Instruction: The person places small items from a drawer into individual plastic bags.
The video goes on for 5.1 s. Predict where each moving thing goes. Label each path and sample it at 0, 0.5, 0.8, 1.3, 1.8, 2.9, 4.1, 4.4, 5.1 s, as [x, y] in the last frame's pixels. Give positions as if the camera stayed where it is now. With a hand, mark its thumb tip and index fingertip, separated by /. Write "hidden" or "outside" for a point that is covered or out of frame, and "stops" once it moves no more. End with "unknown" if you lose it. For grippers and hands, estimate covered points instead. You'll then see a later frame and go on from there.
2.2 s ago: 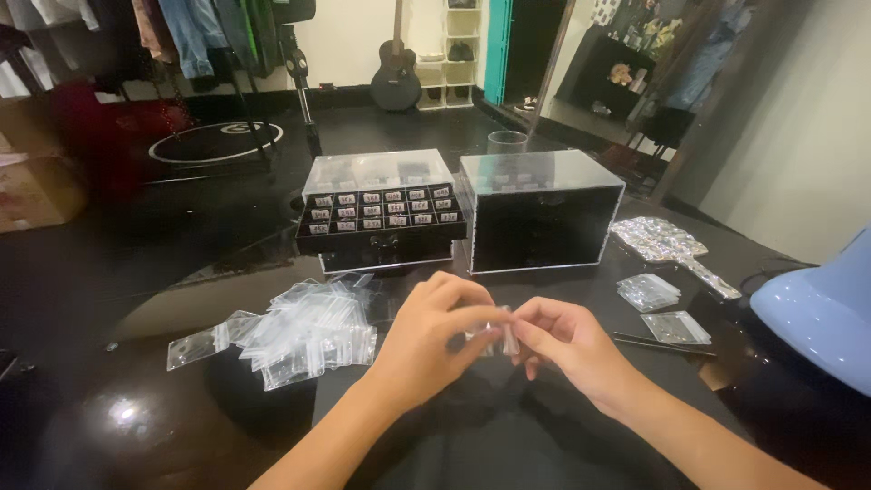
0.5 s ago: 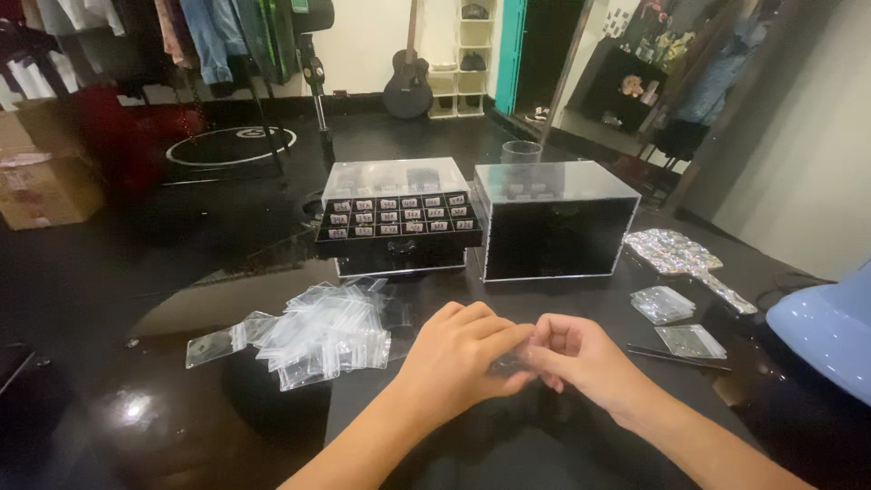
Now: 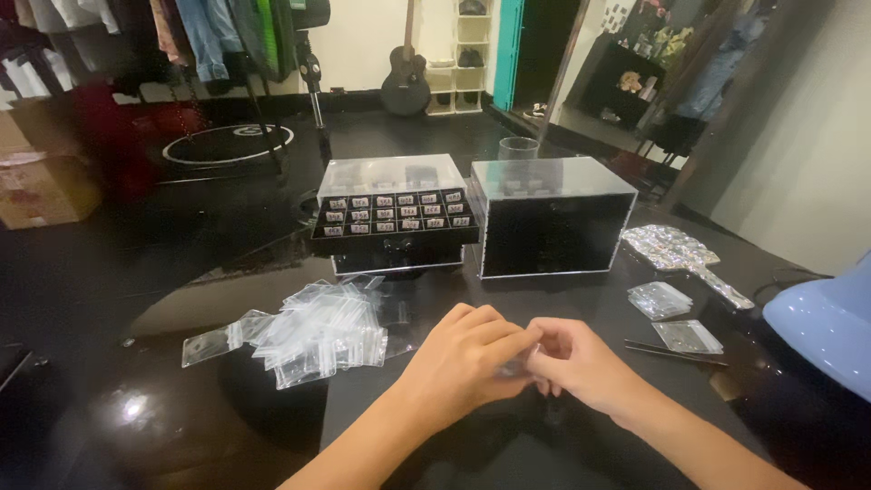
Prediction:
small clear zip bag: [516, 365] [526, 366] [516, 359] [452, 319] [459, 340] [456, 336] [514, 335] [504, 332] [507, 361]
left hand: [521, 366]/[529, 346] [523, 375]/[545, 354] [524, 373]/[531, 355] [467, 343]/[454, 317] [475, 354]/[469, 327] [468, 352]/[464, 325] [509, 336]/[537, 349] [532, 355]/[508, 323] [502, 338]/[500, 348]
right hand: [522, 358]/[529, 369] [515, 364]/[536, 364] [523, 361]/[528, 367] [495, 255]/[490, 254] [405, 224]/[411, 229] [409, 212]/[417, 218] [538, 321]/[518, 329] [516, 338]/[526, 339] [523, 341]/[524, 349]

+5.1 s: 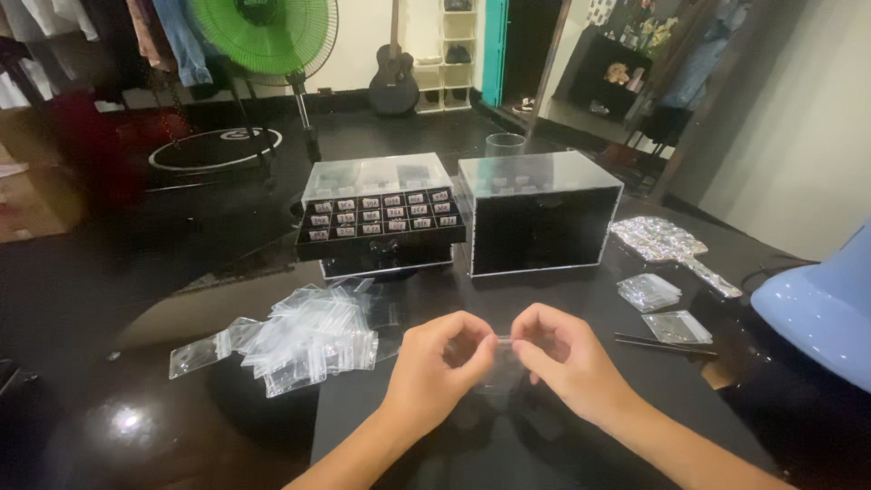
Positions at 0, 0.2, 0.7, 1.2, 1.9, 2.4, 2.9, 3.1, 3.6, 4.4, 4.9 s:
small clear zip bag: [499, 365] [500, 363] [497, 368] [495, 361] [496, 363] [489, 366] [489, 368] [493, 369] [496, 369] [500, 354] [654, 273]
left hand: [493, 342]/[493, 353] [489, 351]/[489, 356] [495, 357]/[487, 362] [487, 337]/[486, 346] [489, 342]/[489, 354] [490, 336]/[493, 347] [492, 335]/[489, 351] [502, 346]/[499, 358] [493, 335]/[487, 356] [498, 340]/[497, 333] [484, 343]/[491, 334]
right hand: [516, 344]/[516, 352] [513, 348]/[517, 357] [510, 352]/[508, 361] [510, 339]/[510, 346] [511, 342]/[512, 354] [510, 338]/[513, 351] [505, 346]/[505, 346] [506, 347]/[509, 355] [512, 345]/[515, 355] [506, 347]/[514, 359] [670, 255]/[672, 259]

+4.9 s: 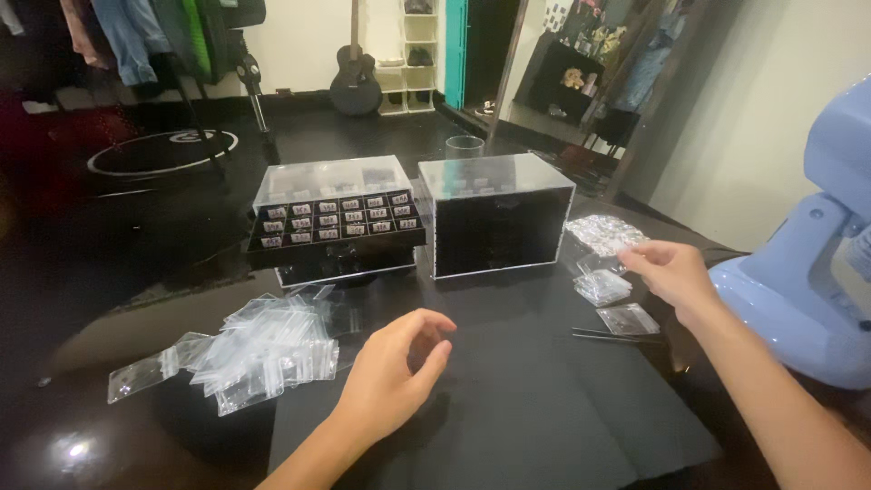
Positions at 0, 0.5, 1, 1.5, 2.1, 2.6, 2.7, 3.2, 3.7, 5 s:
small clear zip bag: [606, 271] [597, 287] stops
small clear zip bag: hidden hidden hidden [285, 335] [427, 353] [439, 357] [431, 367] [438, 373] [428, 360] [417, 336]
left hand: [444, 347]/[451, 338] [444, 351]/[450, 348] [458, 391]/[429, 405] [447, 380]/[433, 396] [431, 332]/[428, 314] [430, 330]/[435, 329] [432, 333]/[440, 341] [410, 352]/[428, 352] [456, 362]/[446, 336] [432, 346]/[427, 320]
right hand: [620, 253]/[622, 257] [610, 273]/[618, 268] [348, 324]/[335, 331] [298, 314]/[315, 320] [445, 335]/[436, 311] [446, 339]/[442, 349] [444, 337]/[441, 346] [441, 346]/[447, 356] [447, 341]/[451, 347] [351, 230]/[350, 240]

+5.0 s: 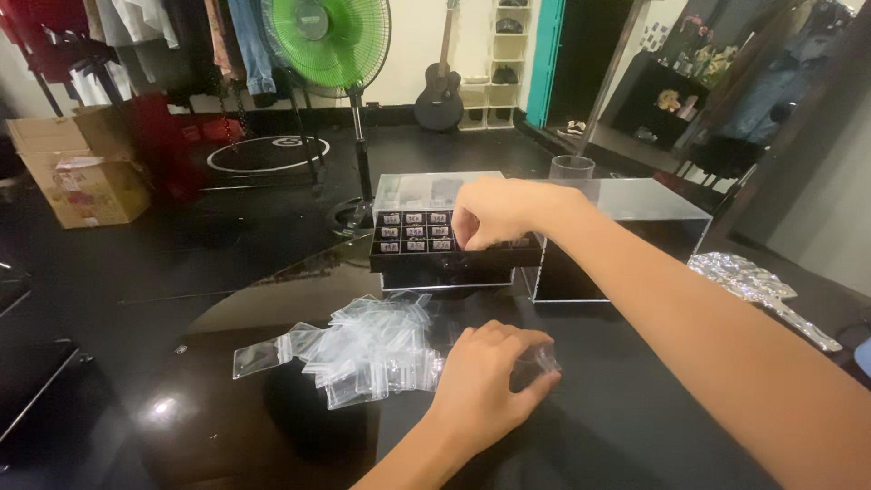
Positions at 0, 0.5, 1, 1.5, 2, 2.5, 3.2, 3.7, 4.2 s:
small clear zip bag: [536, 363] [532, 355] [547, 369] [548, 370] [549, 374] [543, 371] [557, 392] [561, 387] [560, 374]
left hand: [553, 377]/[548, 347] [553, 369]/[544, 336] [573, 391]/[562, 362] [578, 394]/[568, 356] [577, 399]/[568, 360] [590, 405]/[563, 357] [562, 368]/[561, 374] [569, 364]/[566, 374] [552, 354]/[550, 364]
right hand: [474, 245]/[470, 255] [495, 224]/[502, 234] [571, 347]/[569, 358] [563, 367]/[559, 375] [565, 375]/[557, 381] [566, 374]/[558, 377] [566, 370]/[566, 379] [569, 363]/[571, 379] [577, 359]/[574, 372]

